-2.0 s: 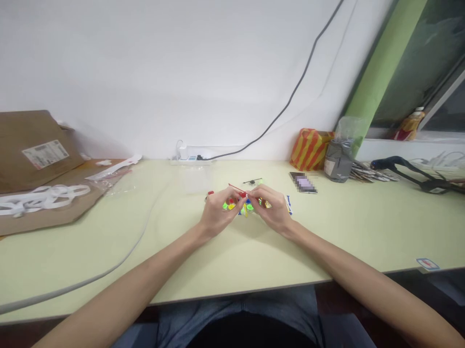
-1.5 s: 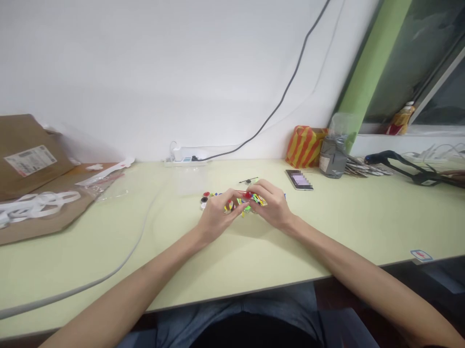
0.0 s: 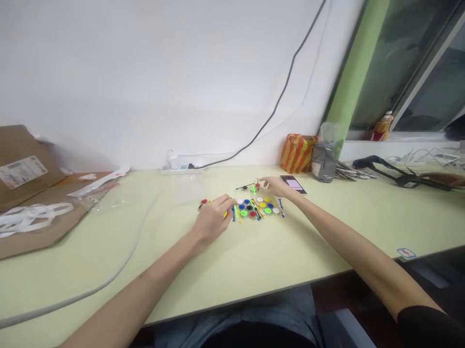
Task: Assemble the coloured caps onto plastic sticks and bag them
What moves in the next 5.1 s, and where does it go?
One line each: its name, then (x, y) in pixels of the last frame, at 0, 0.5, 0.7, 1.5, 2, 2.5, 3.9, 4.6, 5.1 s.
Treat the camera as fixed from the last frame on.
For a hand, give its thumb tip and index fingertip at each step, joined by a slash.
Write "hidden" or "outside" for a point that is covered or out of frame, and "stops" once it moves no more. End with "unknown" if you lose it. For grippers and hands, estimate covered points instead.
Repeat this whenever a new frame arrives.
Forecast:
yellow cap: (267, 199) (267, 199) (267, 199) (238, 207) (229, 213) (229, 212) (233, 200) stops
yellow plastic stick: (280, 207) (280, 207) (280, 207) (280, 207) (280, 207) (279, 207) (226, 201) stops
left hand: (230, 208)/(239, 208) (231, 209)/(239, 211) (232, 209)/(239, 212) (241, 212)/(242, 202) (237, 212)/(236, 209) (236, 211)/(241, 206) (237, 204)/(237, 205) stops
right hand: (269, 190)/(260, 184) (269, 200)/(268, 198) (267, 200)/(266, 199) (241, 211)/(239, 206) (275, 200)/(275, 201) (275, 205)/(276, 205) (238, 199)/(232, 199) (240, 198)/(236, 201) (239, 203)/(232, 200)

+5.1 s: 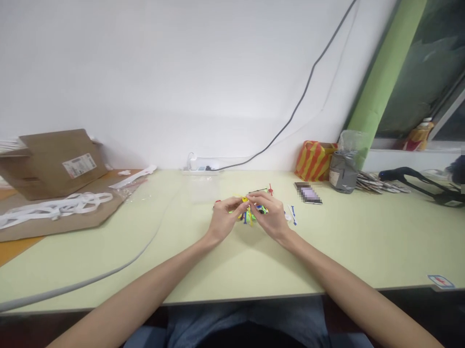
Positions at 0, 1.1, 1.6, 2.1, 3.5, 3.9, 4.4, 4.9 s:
yellow cap: (245, 200) (283, 177) hidden hidden (254, 186) stops
yellow plastic stick: (242, 201) (283, 178) hidden hidden (255, 186) stops
right hand: (251, 205)/(245, 202) (280, 180)/(280, 178) (267, 181)/(270, 181) (268, 177)/(267, 178) (257, 179)/(250, 179) (283, 192)/(274, 191) (277, 191)/(270, 194) (271, 200)/(269, 200)

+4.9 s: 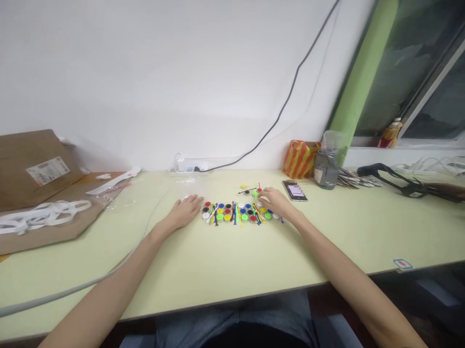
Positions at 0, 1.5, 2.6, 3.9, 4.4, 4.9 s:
blue cap: (270, 211) (246, 204) (235, 205) (232, 205) (234, 205) (237, 205)
blue plastic stick: (282, 218) hidden (282, 211) (257, 189) (233, 200) (236, 200)
left hand: (200, 204)/(203, 198) (239, 207)/(236, 205) (234, 210)/(232, 209) (234, 209)/(229, 210) (234, 209)/(231, 209) (235, 208)/(234, 207)
right hand: (260, 199)/(258, 199) (247, 203)/(247, 204) (282, 208)/(286, 209) (257, 191)/(257, 189) (234, 205)/(237, 204) (239, 204)/(239, 203)

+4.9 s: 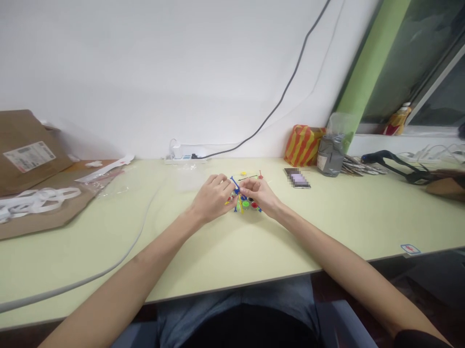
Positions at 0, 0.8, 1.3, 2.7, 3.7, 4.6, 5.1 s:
blue cap: (237, 191) (240, 196) (235, 193) (222, 175) (238, 179) stops
blue plastic stick: (236, 186) (239, 198) (232, 195) (222, 174) (241, 178) (236, 178) (236, 178)
left hand: (235, 195)/(233, 194) (240, 201)/(238, 199) (238, 196)/(237, 195) (219, 176)/(217, 180) (236, 176)/(236, 179) (230, 203)/(239, 184) (227, 202)/(237, 193)
right hand: (239, 190)/(240, 190) (241, 196)/(246, 195) (239, 193)/(243, 191) (264, 173)/(260, 164) (267, 173)/(259, 173) (265, 190)/(259, 188) (266, 190)/(262, 190)

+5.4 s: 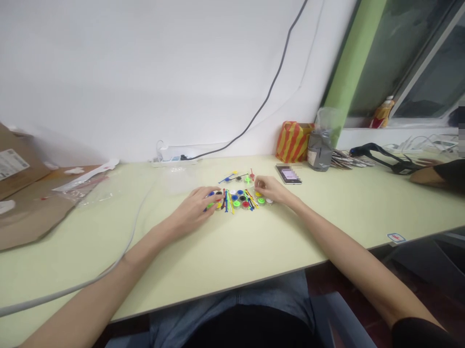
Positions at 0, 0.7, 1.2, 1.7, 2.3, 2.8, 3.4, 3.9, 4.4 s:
white cap: (270, 201) (270, 201) (259, 178) (225, 190) hidden hidden hidden (227, 193) (227, 193)
white plastic stick: hidden hidden hidden hidden (262, 184) (263, 186) (247, 169) (227, 192) (228, 194)
left hand: (215, 205)/(226, 199) (216, 205)/(226, 201) (227, 202)/(232, 187) (226, 194)/(225, 191) (222, 198)/(229, 195) (224, 201)/(225, 198) (227, 200)/(225, 199) (225, 196)/(226, 195) (227, 198)/(227, 197)
right hand: (257, 190)/(257, 190) (265, 191)/(264, 190) (259, 182)/(259, 183) (255, 178)/(251, 180) (261, 185)/(257, 181) (263, 185)/(262, 185) (252, 171)/(253, 170) (225, 190)/(229, 190) (225, 191)/(225, 192)

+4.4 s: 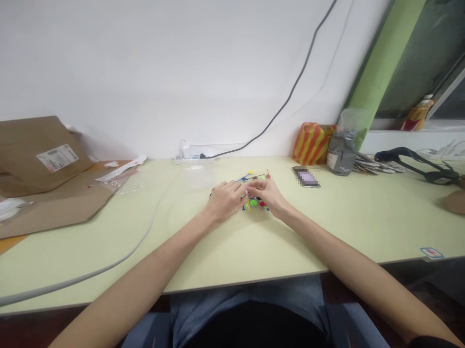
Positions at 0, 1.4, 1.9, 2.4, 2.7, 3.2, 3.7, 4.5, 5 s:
white cap: (246, 190) (240, 189) (239, 190) (241, 186) (240, 187) (228, 179) (231, 174) (231, 175) hidden
white plastic stick: (246, 191) (239, 191) (239, 192) (236, 190) (238, 186) (228, 179) (231, 174) (231, 174) hidden
small clear plastic bag: hidden hidden hidden hidden hidden hidden hidden (257, 177) (249, 186)
left hand: (245, 195)/(245, 194) (239, 189)/(239, 191) (239, 189)/(238, 192) (243, 192)/(245, 177) (238, 189)/(238, 190) (224, 180)/(223, 185) (226, 169)/(224, 173) (216, 175)/(225, 173) (231, 191)/(240, 191)
right hand: (244, 188)/(244, 190) (243, 190)/(237, 185) (244, 191)/(237, 186) (245, 186)/(245, 186) (247, 187)/(244, 192) (248, 189)/(238, 182) (253, 188)/(243, 186) (256, 180)/(250, 170) (252, 182)/(252, 179)

